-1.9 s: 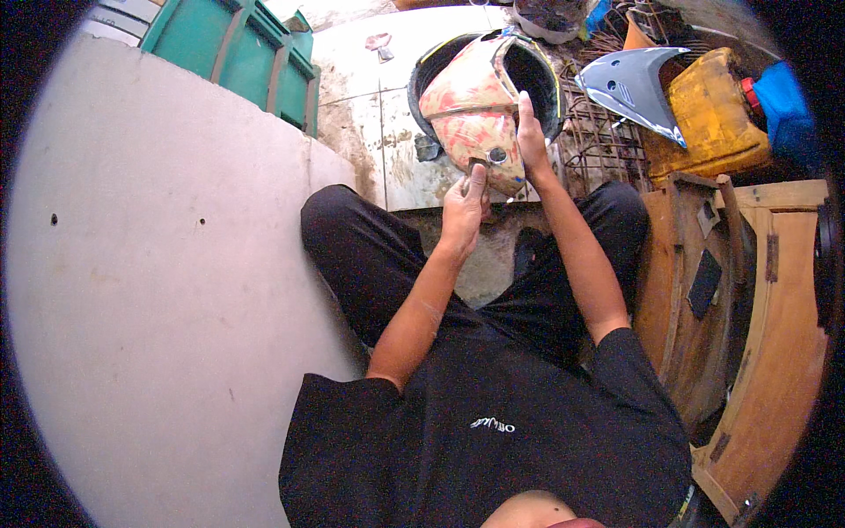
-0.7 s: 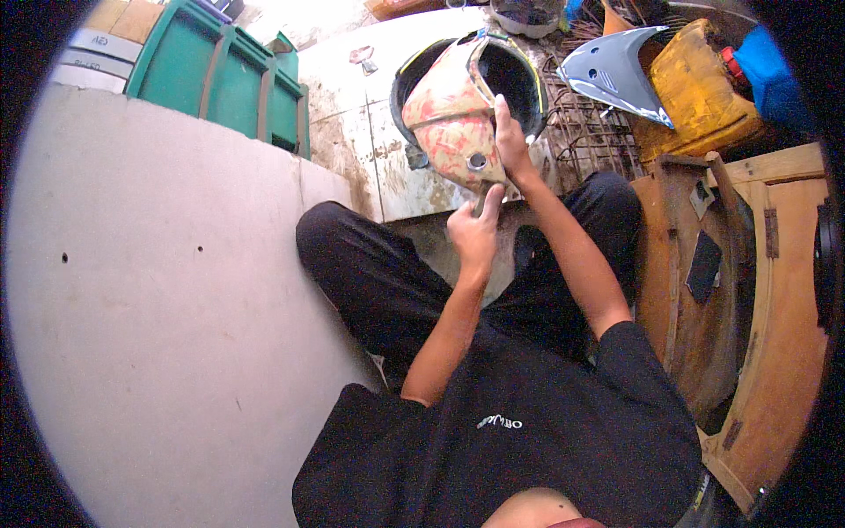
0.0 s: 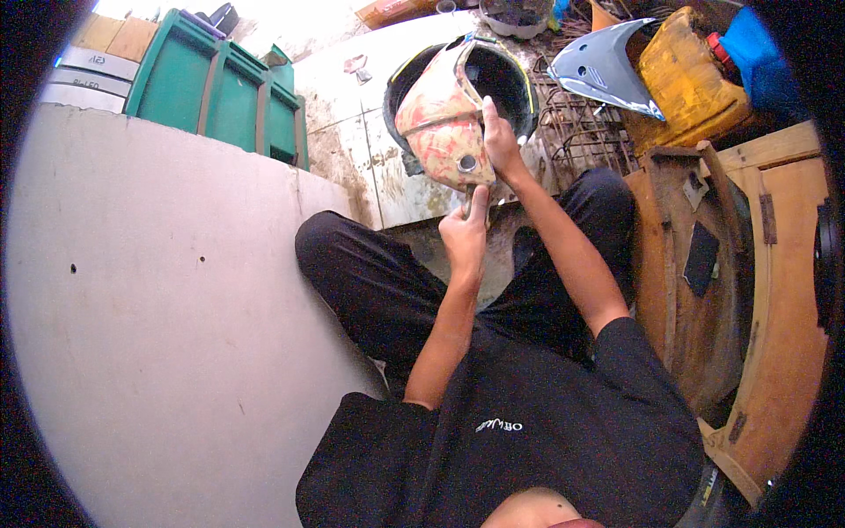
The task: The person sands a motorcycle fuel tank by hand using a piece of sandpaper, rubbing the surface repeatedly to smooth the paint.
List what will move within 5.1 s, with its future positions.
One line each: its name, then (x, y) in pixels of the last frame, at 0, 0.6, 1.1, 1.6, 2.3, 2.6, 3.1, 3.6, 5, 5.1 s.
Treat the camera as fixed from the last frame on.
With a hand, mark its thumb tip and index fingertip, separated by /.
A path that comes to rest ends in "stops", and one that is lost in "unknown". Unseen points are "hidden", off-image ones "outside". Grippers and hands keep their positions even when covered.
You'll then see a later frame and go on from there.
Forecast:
small dark gray sandpaper piece: (475, 191) (476, 177) (476, 187) (480, 178) (480, 184) (474, 179) (474, 184) (477, 193) (483, 168) (481, 179)
left hand: (483, 184)/(485, 216) (482, 176)/(490, 217) (479, 179)/(490, 219) (481, 178)/(486, 201) (483, 181)/(472, 183) (481, 181)/(466, 178) (478, 185)/(455, 181) stops

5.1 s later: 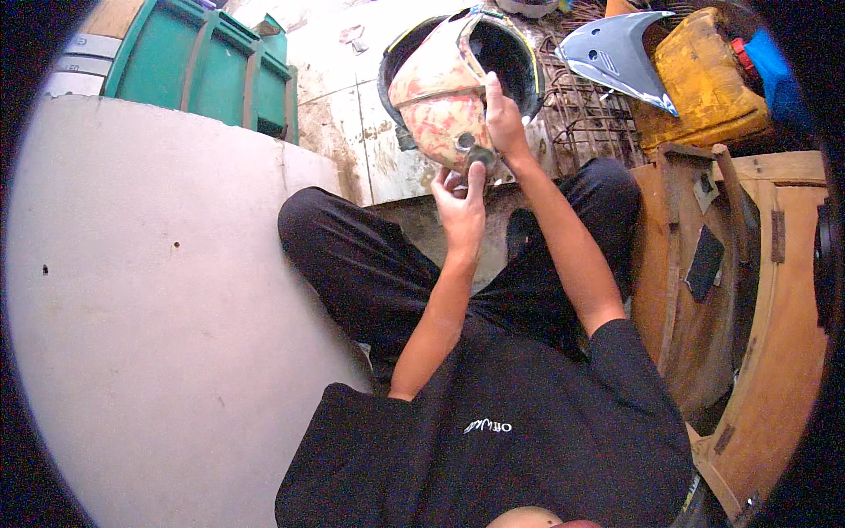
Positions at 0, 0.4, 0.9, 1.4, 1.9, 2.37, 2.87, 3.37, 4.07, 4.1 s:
small dark gray sandpaper piece: (481, 160) (476, 141) (480, 174) (486, 153) (490, 150) (485, 170) (481, 172) (489, 135) (477, 167) (477, 166)
left hand: (480, 156)/(446, 160) (468, 147)/(451, 151) (479, 174)/(461, 174) (480, 160)/(477, 156) (482, 161)/(478, 157) (484, 180)/(479, 179) (482, 173)/(476, 176) (484, 142)/(483, 150) (479, 168)/(476, 168) (480, 165)/(476, 164)

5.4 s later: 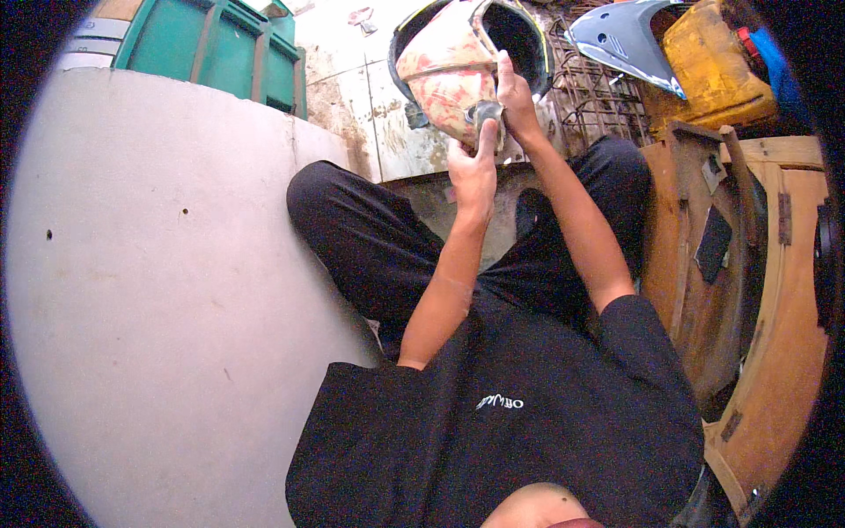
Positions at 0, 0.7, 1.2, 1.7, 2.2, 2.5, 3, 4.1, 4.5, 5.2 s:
small dark gray sandpaper piece: (486, 115) (476, 122) (472, 107) (483, 122) (474, 104) (435, 104) (462, 112) (457, 96) (447, 96) (465, 102)
left hand: (491, 132)/(480, 126) (485, 125)/(458, 131) (481, 119)/(454, 122) (493, 120)/(453, 127) (480, 112)/(450, 121) (446, 109)/(434, 120) (467, 109)/(437, 121) (455, 101)/(403, 130) (456, 101)/(403, 134) (450, 95)/(436, 103)

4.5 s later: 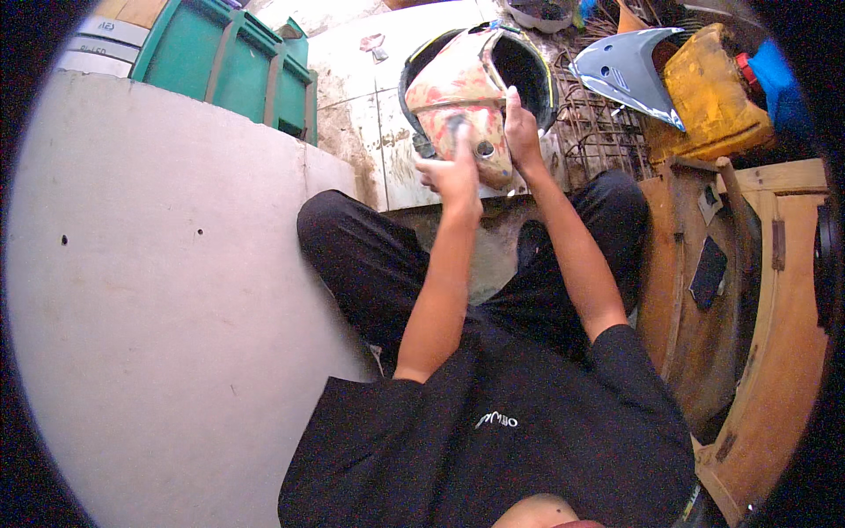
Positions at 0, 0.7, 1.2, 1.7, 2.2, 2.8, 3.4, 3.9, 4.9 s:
small dark gray sandpaper piece: (457, 125) (474, 132) (474, 133) (484, 138) (470, 136) (482, 127) (464, 118) (456, 125) (477, 121)
left hand: (466, 132)/(413, 161) (460, 126)/(446, 132) (473, 129)/(413, 146) (468, 132)/(406, 148) (472, 133)/(406, 147) (471, 119)/(390, 115) (464, 122)/(453, 109) (497, 141)/(479, 113) (473, 120)/(395, 108)

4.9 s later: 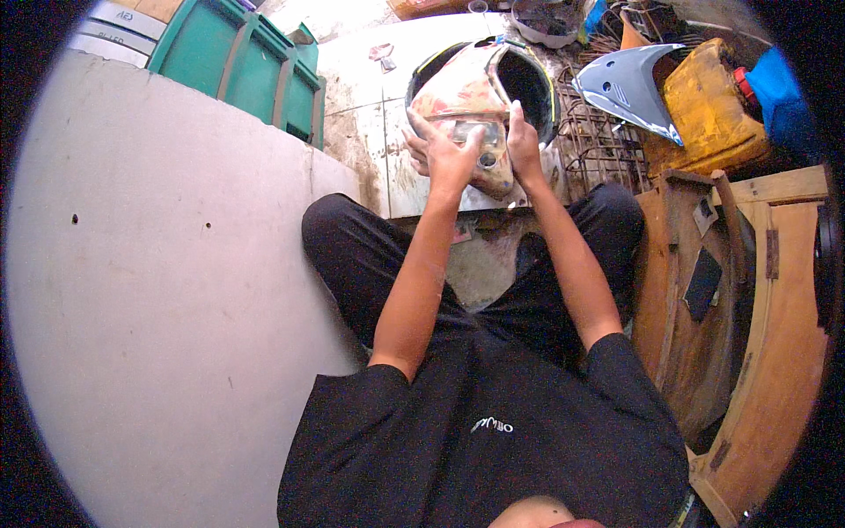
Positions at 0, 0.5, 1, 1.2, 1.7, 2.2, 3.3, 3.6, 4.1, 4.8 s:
small dark gray sandpaper piece: (475, 133) (471, 133) (473, 134) (470, 134) (467, 133) (458, 131) (473, 140) (454, 140) (429, 128) (460, 153)
left hand: (472, 133)/(396, 119) (468, 131)/(390, 122) (473, 135)/(396, 121) (467, 129)/(391, 122) (472, 130)/(397, 119) (465, 130)/(389, 129) (465, 138)/(393, 134) (458, 139)/(393, 140) (437, 134)/(377, 142) (451, 150)/(407, 156)

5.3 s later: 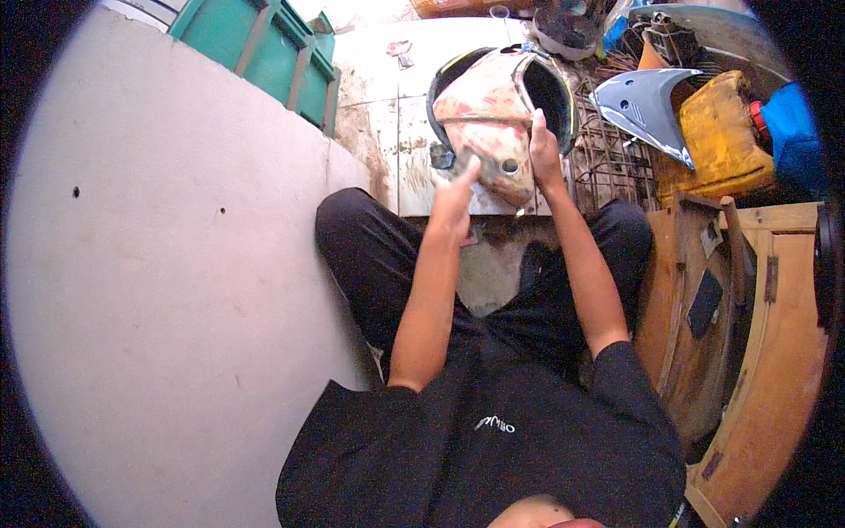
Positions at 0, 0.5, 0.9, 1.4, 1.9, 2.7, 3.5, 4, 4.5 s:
small dark gray sandpaper piece: (469, 161) (449, 146) (461, 158) (472, 171) (497, 189) (493, 189) (476, 176) stops
left hand: (470, 155)/(465, 153) (459, 151)/(424, 156) (462, 163)/(417, 168) (474, 167)/(435, 156) (501, 187)/(448, 173) (483, 180)/(443, 176) (482, 177)/(442, 171) (486, 178)/(438, 171) (493, 177)/(451, 160)

